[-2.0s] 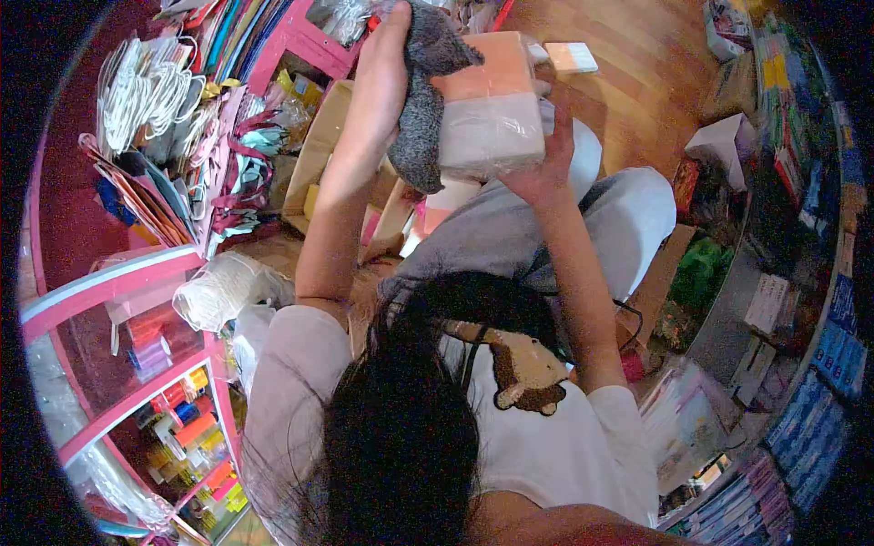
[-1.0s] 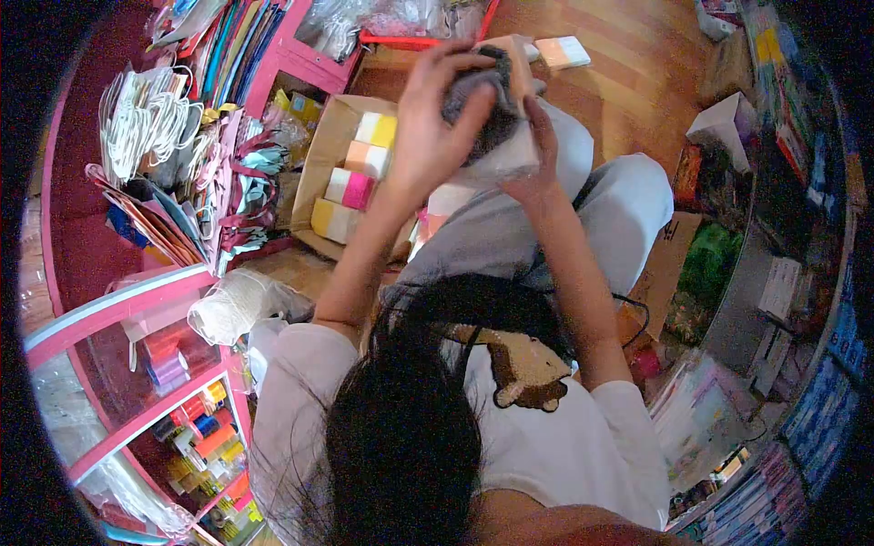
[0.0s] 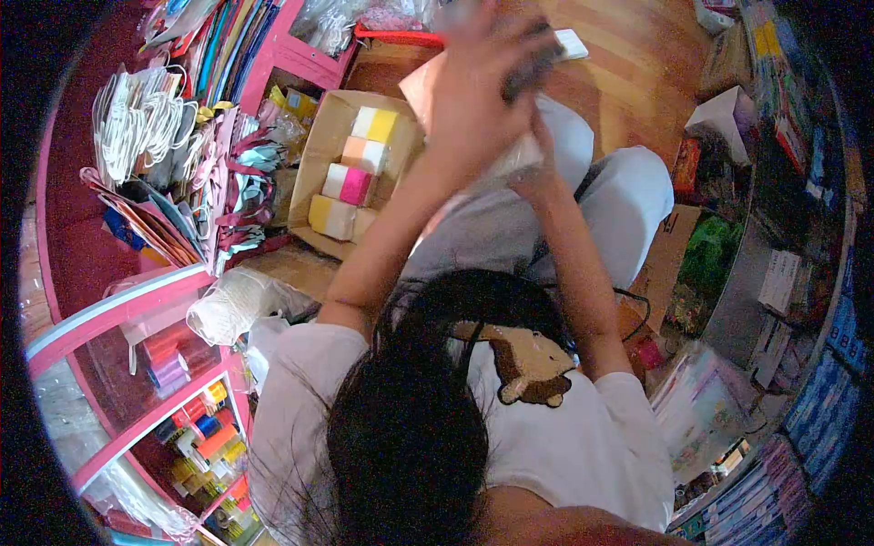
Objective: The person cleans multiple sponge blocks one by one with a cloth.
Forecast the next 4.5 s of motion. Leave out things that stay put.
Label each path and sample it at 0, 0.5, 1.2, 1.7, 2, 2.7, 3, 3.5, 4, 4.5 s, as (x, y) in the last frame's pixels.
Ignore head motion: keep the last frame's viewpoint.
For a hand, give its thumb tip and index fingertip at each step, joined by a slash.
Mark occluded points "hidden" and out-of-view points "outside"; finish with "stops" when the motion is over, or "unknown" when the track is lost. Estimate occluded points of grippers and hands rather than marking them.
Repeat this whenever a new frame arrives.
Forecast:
gray cleaning cloth: (530, 63) (545, 118) (515, 49) (529, 70) (528, 101) (453, 57) (428, 85) (434, 104) (428, 90) (494, 125)
orange and white sponge block: (471, 115) (502, 91) (493, 113) (504, 111) (539, 91) (526, 124) (513, 139) (519, 136) (507, 101) (534, 84)
left hand: (531, 73)/(549, 36) (550, 142)/(574, 106) (530, 61)/(533, 26) (537, 85)/(550, 45) (540, 130)/(543, 88) (459, 48)/(468, 33) (448, 67)/(457, 65) (448, 68)/(462, 61) (454, 56)/(448, 44) (506, 97)/(493, 69)
right hand: (525, 109)/(498, 86) (569, 100)/(518, 79) (560, 97)/(507, 75) (558, 96)/(517, 70) (595, 87)/(541, 63) (569, 77)/(525, 67) (551, 88)/(516, 85) (552, 90)/(521, 89) (551, 87)/(523, 85) (547, 75)/(534, 68)

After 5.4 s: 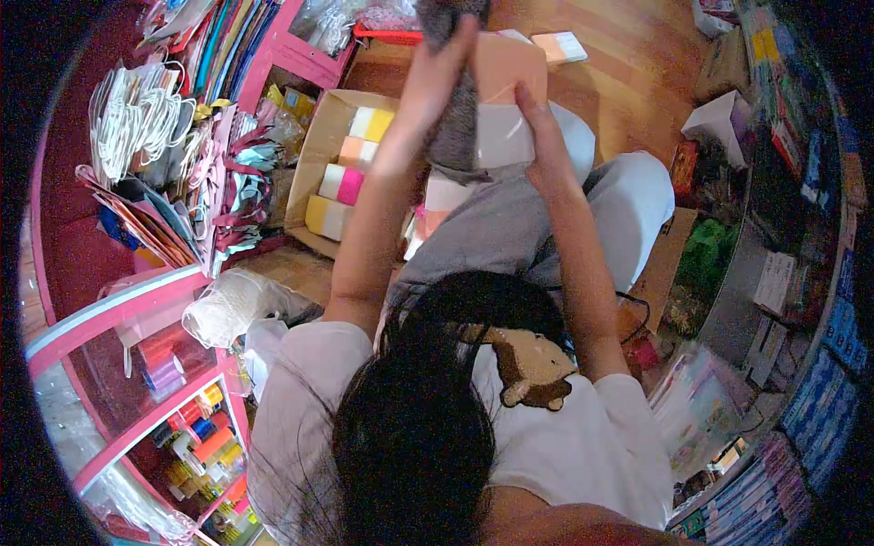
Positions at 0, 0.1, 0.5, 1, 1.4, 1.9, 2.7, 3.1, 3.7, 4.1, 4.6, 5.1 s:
gray cleaning cloth: (456, 89) (459, 91) (507, 107) (550, 117) (541, 99) (511, 104) (545, 111) (538, 116) (523, 97) (563, 142) (558, 117) (528, 126)
orange and white sponge block: (505, 101) (508, 108) (533, 104) (532, 104) (553, 115) (551, 122) (533, 119) (559, 124) (558, 121) (549, 111) (581, 119) (570, 113)
left hand: (475, 31)/(475, 34) (482, 44)/(480, 39) (526, 66)/(510, 43) (578, 124)/(570, 66) (558, 117)/(568, 69) (538, 79)/(531, 32) (574, 127)/(596, 97) (557, 139)/(558, 95) (531, 80)/(535, 64) (570, 162)/(603, 142) (542, 140)/(561, 117) (507, 135)/(540, 125)
right hand: (523, 86)/(512, 80) (516, 83)/(529, 69) (531, 90)/(507, 73) (580, 100)/(542, 70) (600, 90)/(547, 58) (590, 94)/(548, 67) (575, 100)/(531, 79) (604, 99)/(559, 67) (609, 99)/(557, 65) (591, 104)/(537, 81) (603, 106)/(564, 77) (623, 107)/(564, 75)

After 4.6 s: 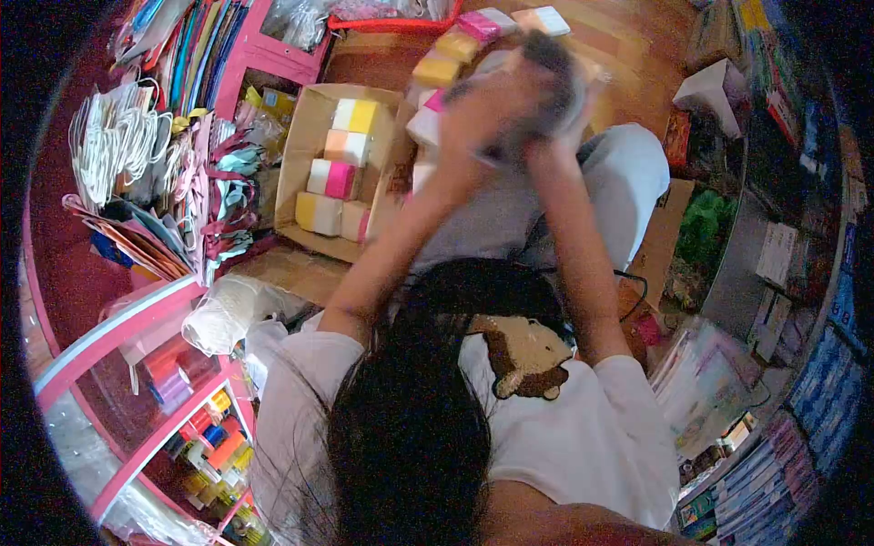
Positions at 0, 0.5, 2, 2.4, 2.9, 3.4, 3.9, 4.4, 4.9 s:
gray cleaning cloth: (535, 93) (505, 104) (424, 138) (332, 125) (327, 171) (371, 131) (390, 132) (391, 120) (409, 82)
orange and white sponge block: (563, 93) (551, 87) (476, 96) (448, 102) (454, 106) (449, 105) stops
pink and white sponge block: (329, 179) (329, 179) (329, 179) (329, 179) (329, 179) (329, 179) (329, 179) (331, 176) (329, 134)
left hand: (520, 118)/(539, 92) (484, 116)/(517, 102) (397, 65)/(400, 72) (261, 111)/(277, 103) (288, 163)/(297, 156) (337, 123)/(345, 114) (356, 151)/(336, 144) (346, 177)/(320, 168) (307, 155)/(318, 139)
right hand: (585, 78)/(541, 51) (606, 77)/(541, 48) (449, 92)/(461, 66) (409, 95)/(430, 71) (436, 116)/(458, 81) (378, 85)/(361, 118) (381, 114)/(383, 110) (387, 98)/(386, 99) (404, 64)/(419, 46)

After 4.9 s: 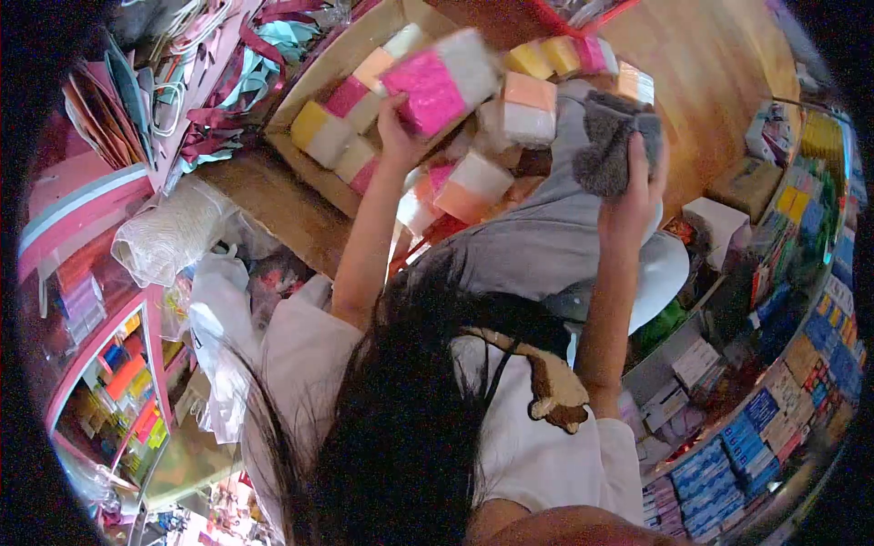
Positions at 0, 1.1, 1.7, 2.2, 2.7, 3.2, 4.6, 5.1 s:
gray cleaning cloth: (615, 143) (690, 217) (690, 224) (690, 220) (700, 242) (667, 259) (691, 247) (680, 246)
pink and white sponge block: (440, 82) (651, 225) (650, 226) (649, 224) (677, 245) (671, 218) (666, 227) (657, 244)
left hand: (402, 91)/(418, 75) (632, 198)/(638, 187) (632, 196)/(635, 185) (629, 198)/(633, 186) (642, 239)/(655, 212) (617, 238)/(643, 189) (635, 252)/(671, 243) (623, 249)/(657, 171)
right hand: (637, 138)/(645, 120) (691, 209)/(702, 192) (697, 217)/(706, 201) (694, 212)/(699, 194) (721, 229)/(724, 206) (657, 263)/(669, 241) (704, 220)/(714, 202) (674, 237)/(693, 218)

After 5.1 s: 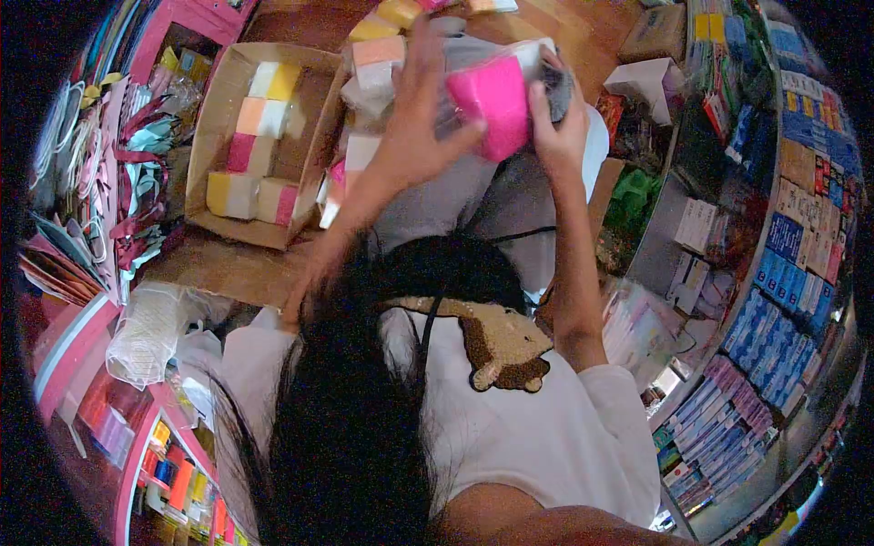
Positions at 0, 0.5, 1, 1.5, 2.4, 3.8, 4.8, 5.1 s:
gray cleaning cloth: (553, 90) (537, 80) (468, 82) (487, 75) (583, 64) (597, 79) (609, 78) (531, 99)
pink and white sponge block: (503, 96) (483, 85) (493, 75) (487, 91) (504, 96) (497, 99) (507, 105) (501, 107)
left hand: (482, 127)/(437, 30) (504, 146)/(421, 41) (471, 115)/(434, 64) (484, 129)/(449, 70) (497, 135)/(457, 68) (483, 135)/(460, 81) (483, 143)/(461, 90) (487, 145)/(466, 95)
right hand: (537, 84)/(549, 56) (525, 70)/(539, 39) (448, 125)/(439, 80) (479, 80)/(473, 39) (585, 32)/(593, 12) (578, 68)/(594, 46) (604, 89)/(611, 58) (530, 122)/(517, 88)

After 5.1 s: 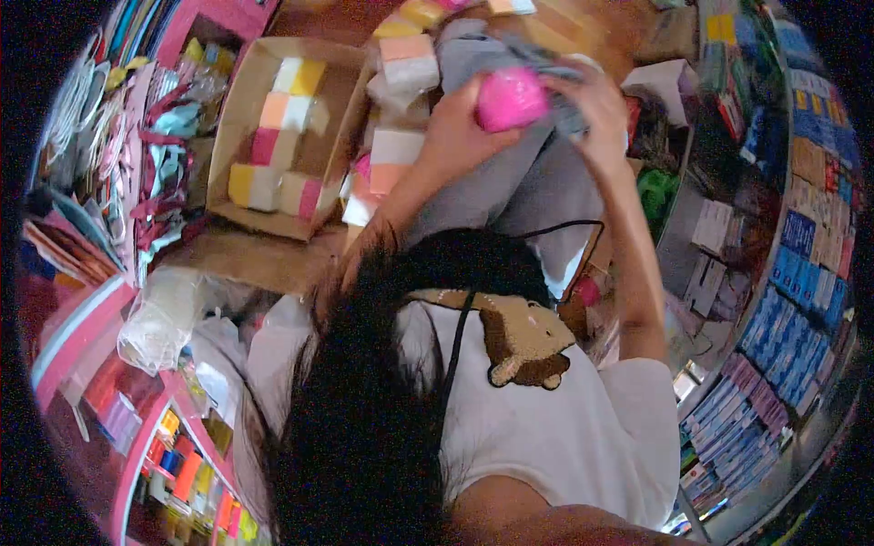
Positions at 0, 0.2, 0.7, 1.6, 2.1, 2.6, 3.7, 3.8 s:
gray cleaning cloth: (557, 90) (626, 71) (600, 69) (504, 79) (496, 73) (495, 69) (573, 48) (577, 46)
pink and white sponge block: (530, 96) (529, 89) (377, 59) (413, 66) stops
yellow and white sponge block: (254, 187) (254, 187) (254, 187) (254, 187) (248, 184) (308, 76) (534, 85) (540, 39)
left hand: (516, 133)/(496, 86) (514, 125)/(491, 81) (388, 90)/(351, 67) (421, 100)/(409, 72) (281, 165)/(241, 193) (254, 118)/(291, 83) (508, 54)/(508, 66) (502, 33)/(506, 45)
right hand: (556, 112)/(545, 79) (616, 89)/(621, 57) (612, 68)/(608, 55) (512, 66)/(512, 59) (512, 60)/(508, 53) (530, 58)/(511, 29) (566, 14)/outside (562, 51)/(581, 8)

